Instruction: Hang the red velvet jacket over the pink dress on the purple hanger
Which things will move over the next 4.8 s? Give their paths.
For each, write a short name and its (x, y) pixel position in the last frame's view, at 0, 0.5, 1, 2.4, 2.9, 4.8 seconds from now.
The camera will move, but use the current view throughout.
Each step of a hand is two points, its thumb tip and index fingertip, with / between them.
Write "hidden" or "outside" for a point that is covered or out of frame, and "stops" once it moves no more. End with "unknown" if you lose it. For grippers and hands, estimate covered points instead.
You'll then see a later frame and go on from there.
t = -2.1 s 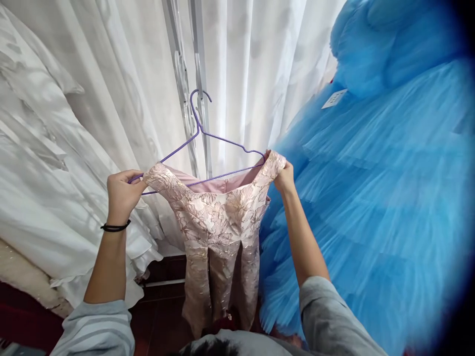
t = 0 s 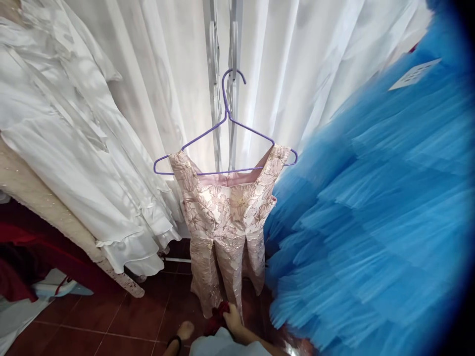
red velvet jacket: (217, 318) (224, 276) (220, 273) (302, 300) (234, 281) (146, 168)
right hand: (217, 308)/(222, 310) (242, 260)/(237, 253) (272, 235)/(274, 231) (330, 220)/(315, 227) (303, 250)/(298, 246) unknown

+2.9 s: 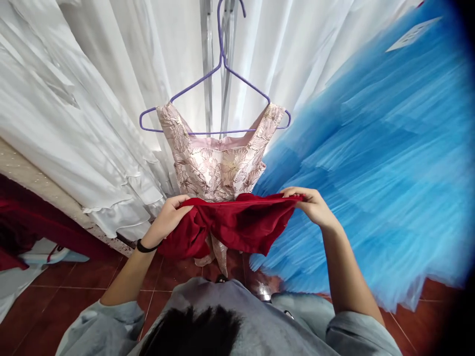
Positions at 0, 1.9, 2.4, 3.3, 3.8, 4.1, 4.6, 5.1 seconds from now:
red velvet jacket: (226, 224) (134, 126) (172, 152) (186, 155) (189, 154) (189, 155) (213, 130) (208, 147)
left hand: (196, 206)/(196, 211) (87, 92)/(85, 98) (173, 59)/(175, 71) (195, 100)/(180, 96) (198, 95)/(196, 97) (200, 93)/(200, 95) (192, 96)/(189, 93) (190, 93)/(187, 98)

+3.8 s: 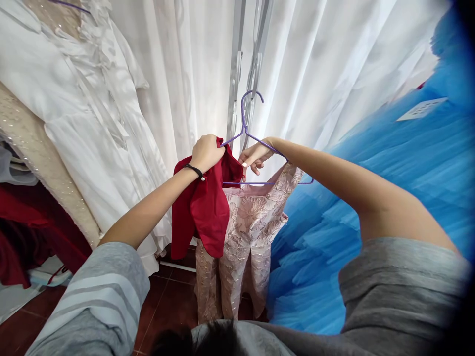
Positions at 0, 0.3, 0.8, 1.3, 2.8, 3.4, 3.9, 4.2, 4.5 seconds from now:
red velvet jacket: (206, 198) (205, 198) (231, 177) (224, 191) (238, 196) (232, 187) (231, 195) (233, 201) (233, 203)
purple hanger: (246, 150) (246, 151) (249, 153) (246, 154) (251, 138) (246, 145) stops
left hand: (220, 149)/(219, 151) (223, 148)/(222, 149) (216, 152)/(213, 149) (214, 149)/(211, 151) (217, 152)/(217, 146) (215, 138)/(218, 138) (210, 156)/(215, 150) (217, 175)/(221, 168) (227, 164)/(228, 165)
right hand: (243, 169)/(245, 175) (244, 175)/(246, 169) (344, 103)/(336, 108) (331, 149)/(325, 147) unknown

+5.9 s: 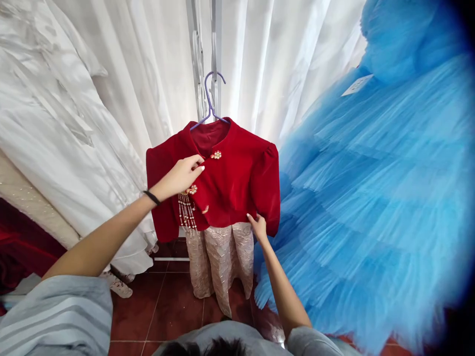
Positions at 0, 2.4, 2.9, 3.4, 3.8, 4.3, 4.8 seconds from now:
pink brocade dress: (221, 247) (220, 226) (214, 219) stops
red velvet jacket: (217, 180) hidden hidden (209, 302) stops
left hand: (203, 168)/(206, 170) (185, 206)/(191, 209) (184, 216)/(184, 219) (152, 175)/(143, 164) (167, 144)/(159, 155) (149, 150)/(154, 157) (148, 154)/(155, 160)

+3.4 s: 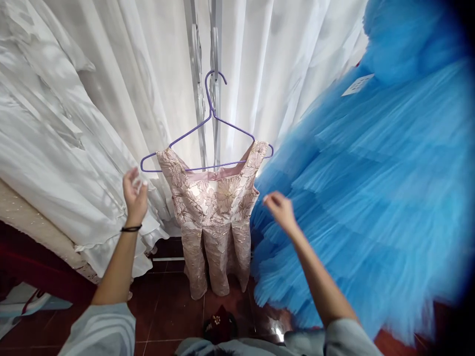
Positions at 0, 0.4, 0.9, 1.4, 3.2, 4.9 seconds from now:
left hand: (150, 181)/(140, 169) (166, 147)/(157, 160) (146, 153)/(151, 161) (145, 158)/(153, 163) unknown
right hand: (273, 179)/(272, 183) (262, 146)/(261, 146) (277, 152)/(274, 155) (277, 160)/(280, 164) unknown

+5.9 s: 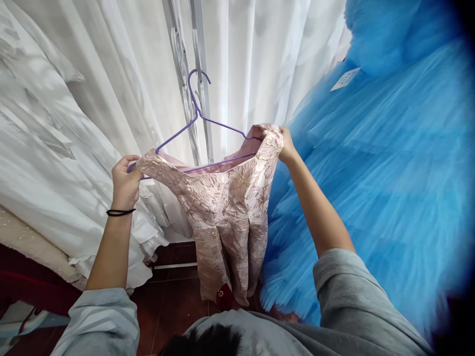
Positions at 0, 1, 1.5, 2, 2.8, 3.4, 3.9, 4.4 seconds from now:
pink brocade dress: (229, 218) (203, 225) stops
red velvet jacket: (225, 297) (225, 297) (226, 300) (226, 303) (199, 276) (162, 311) (3, 344) (32, 335)
right hand: (257, 130)/(257, 134) (260, 206)/(262, 202) unknown

